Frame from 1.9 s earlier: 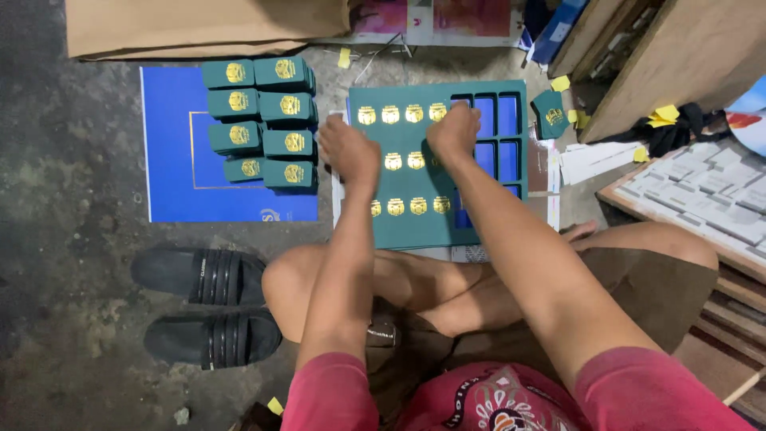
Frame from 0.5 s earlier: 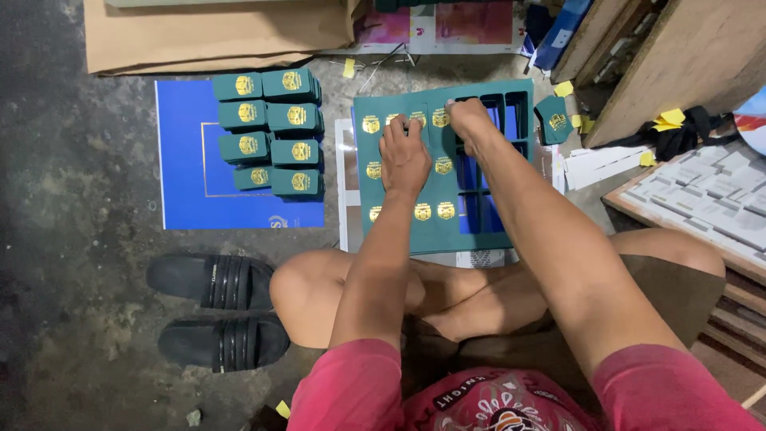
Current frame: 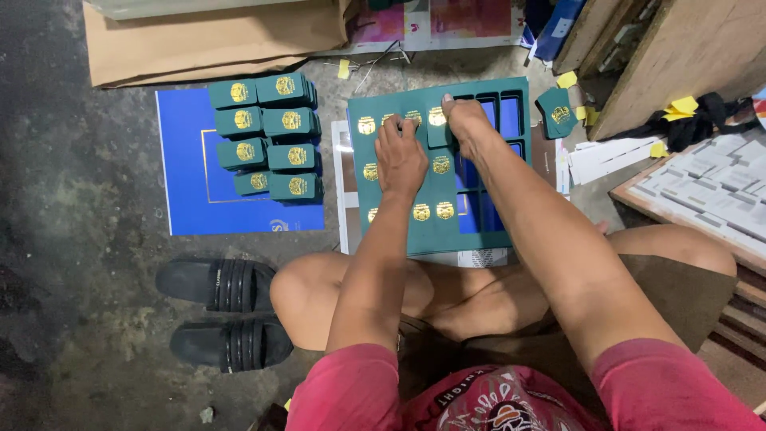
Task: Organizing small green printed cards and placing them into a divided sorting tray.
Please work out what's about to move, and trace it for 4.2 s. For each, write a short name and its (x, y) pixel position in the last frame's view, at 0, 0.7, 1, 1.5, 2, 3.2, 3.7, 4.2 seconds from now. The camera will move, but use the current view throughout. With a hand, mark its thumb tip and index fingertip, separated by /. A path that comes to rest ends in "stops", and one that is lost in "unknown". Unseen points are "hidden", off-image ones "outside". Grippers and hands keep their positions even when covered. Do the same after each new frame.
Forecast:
stack of green cards with gold emblem: (439, 125) (438, 125) (433, 126) (433, 123) (435, 121) (423, 121) (422, 125) (437, 127)
left hand: (409, 134)/(415, 128) (413, 128)/(415, 122) (439, 127)/(417, 131) (401, 116)/(406, 118) (442, 115)/(412, 119) (425, 108)/(406, 127) (432, 114)/(403, 120) (457, 111)/(422, 121)
right hand: (442, 93)/(449, 102) (439, 94)/(443, 104) (435, 94)/(444, 107) (437, 90)/(446, 108) (436, 88)/(446, 106) (433, 95)/(431, 111) (437, 95)/(436, 111) (434, 118)/(434, 114)

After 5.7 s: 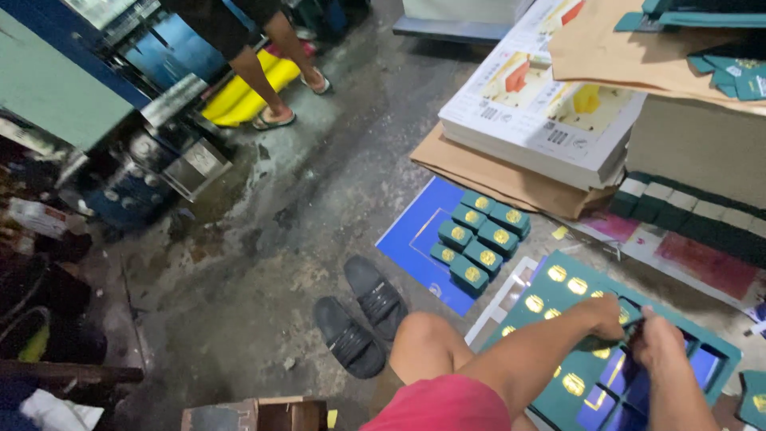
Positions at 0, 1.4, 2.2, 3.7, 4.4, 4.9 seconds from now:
stack of green cards with gold emblem: (625, 323) outside outside outside outside outside
left hand: (613, 332)/(603, 320) outside outside outside outside outside
right hand: (652, 307)/(644, 314) outside outside outside outside outside

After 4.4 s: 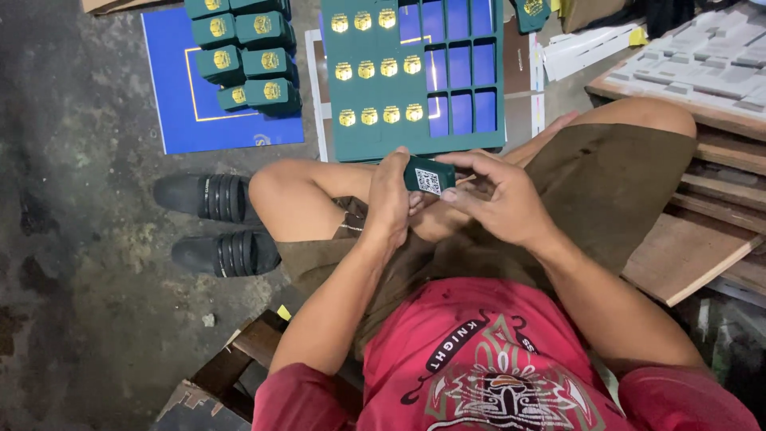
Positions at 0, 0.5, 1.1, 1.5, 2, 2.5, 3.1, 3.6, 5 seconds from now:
stack of green cards with gold emblem: (430, 178) (432, 186) (432, 201) (432, 200) (429, 198) (430, 200) (436, 183) (429, 192) (227, 107)
left hand: (400, 141)/(403, 146) (410, 151)/(421, 171) (420, 167)/(430, 179) (418, 164)/(431, 182) (421, 161)/(434, 181) (425, 162)/(437, 185) (409, 146)/(423, 163) (406, 195)/(408, 188) (209, 111)/(212, 112)
right hand: (446, 193)/(441, 156) (463, 186)/(457, 178) (470, 192)/(467, 188) (475, 190)/(472, 190) (474, 188)/(470, 187) (475, 189)/(472, 190) (470, 177)/(465, 173) (442, 209)/(449, 187) (425, 155)/(427, 108)

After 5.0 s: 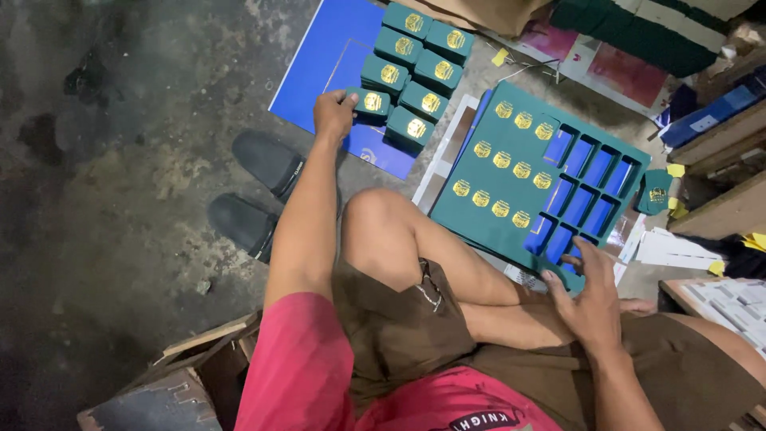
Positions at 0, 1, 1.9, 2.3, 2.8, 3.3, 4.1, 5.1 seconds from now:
left hand: (353, 100)/(354, 101) (451, 130)/(456, 108) (516, 199)/(506, 149) (532, 224)/(540, 151) (526, 223)/(538, 152) (530, 229)/(533, 153) (529, 229)/(529, 149) (554, 181)/(528, 176)
right hand: (547, 275)/(577, 239) (593, 242)/(609, 218) (543, 196)/(566, 185) (556, 202)/(558, 197) (541, 187)/(556, 205) (550, 185)/(559, 183) (571, 171)/(557, 179) (564, 169)/(553, 172)

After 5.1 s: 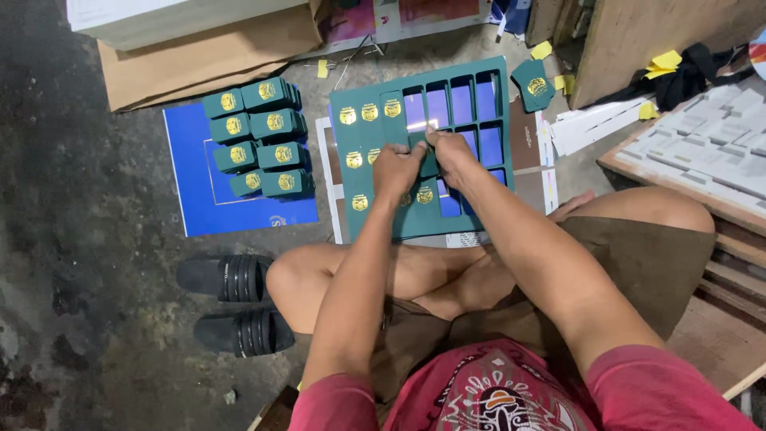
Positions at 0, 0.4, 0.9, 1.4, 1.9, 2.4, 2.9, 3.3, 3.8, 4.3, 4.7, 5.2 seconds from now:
stack of green cards with gold emblem: (425, 158) (421, 154) (415, 153) (429, 170) (424, 254) (430, 274) (439, 309) (439, 312) (435, 310) (441, 288) (432, 290) (435, 301)
left hand: (420, 144)/(404, 150) (418, 140)/(409, 151) (410, 132)/(391, 140) (410, 155)/(405, 169) (457, 259)/(414, 202) (417, 235)/(425, 239) (431, 267)/(459, 296) (433, 273)/(454, 312) (414, 329)/(423, 312) (415, 257)/(429, 249) (409, 255)/(418, 256) (413, 273)/(424, 282)
right hand: (426, 127)/(425, 132) (427, 125)/(426, 140) (424, 129)/(419, 137) (434, 184)/(440, 142) (433, 265)/(427, 202) (438, 297)/(436, 277) (470, 301)/(466, 305) (483, 288)/(485, 309) (480, 272)/(443, 284) (452, 304)/(446, 284) (456, 304)/(445, 288) (467, 309)/(460, 300)

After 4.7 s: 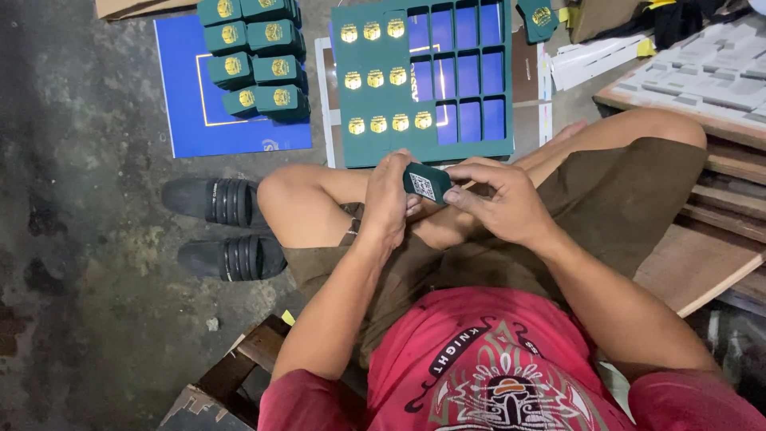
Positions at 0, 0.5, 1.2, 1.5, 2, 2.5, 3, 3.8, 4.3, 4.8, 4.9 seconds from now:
stack of green cards with gold emblem: (427, 183) (431, 191) (436, 203) (437, 203) (434, 204) (431, 204) (431, 206) (441, 190) (409, 203) (382, 185) (379, 183)
left hand: (405, 151)/(414, 157) (410, 160)/(421, 172) (419, 170)/(436, 178) (423, 170)/(440, 183) (416, 169)/(436, 181) (421, 167)/(434, 186) (421, 170)/(431, 189) (419, 158)/(426, 168) (388, 202)/(394, 197) (374, 184)/(374, 177) (371, 183)/(369, 175)
right hand: (452, 189)/(441, 173) (463, 198)/(455, 190) (473, 199)/(473, 197) (477, 197)/(476, 196) (480, 194)/(476, 192) (480, 196)/(477, 196) (479, 193)/(474, 196) (470, 175)/(450, 173) (435, 222)/(436, 197) (390, 202)/(383, 182) (389, 199)/(379, 178)

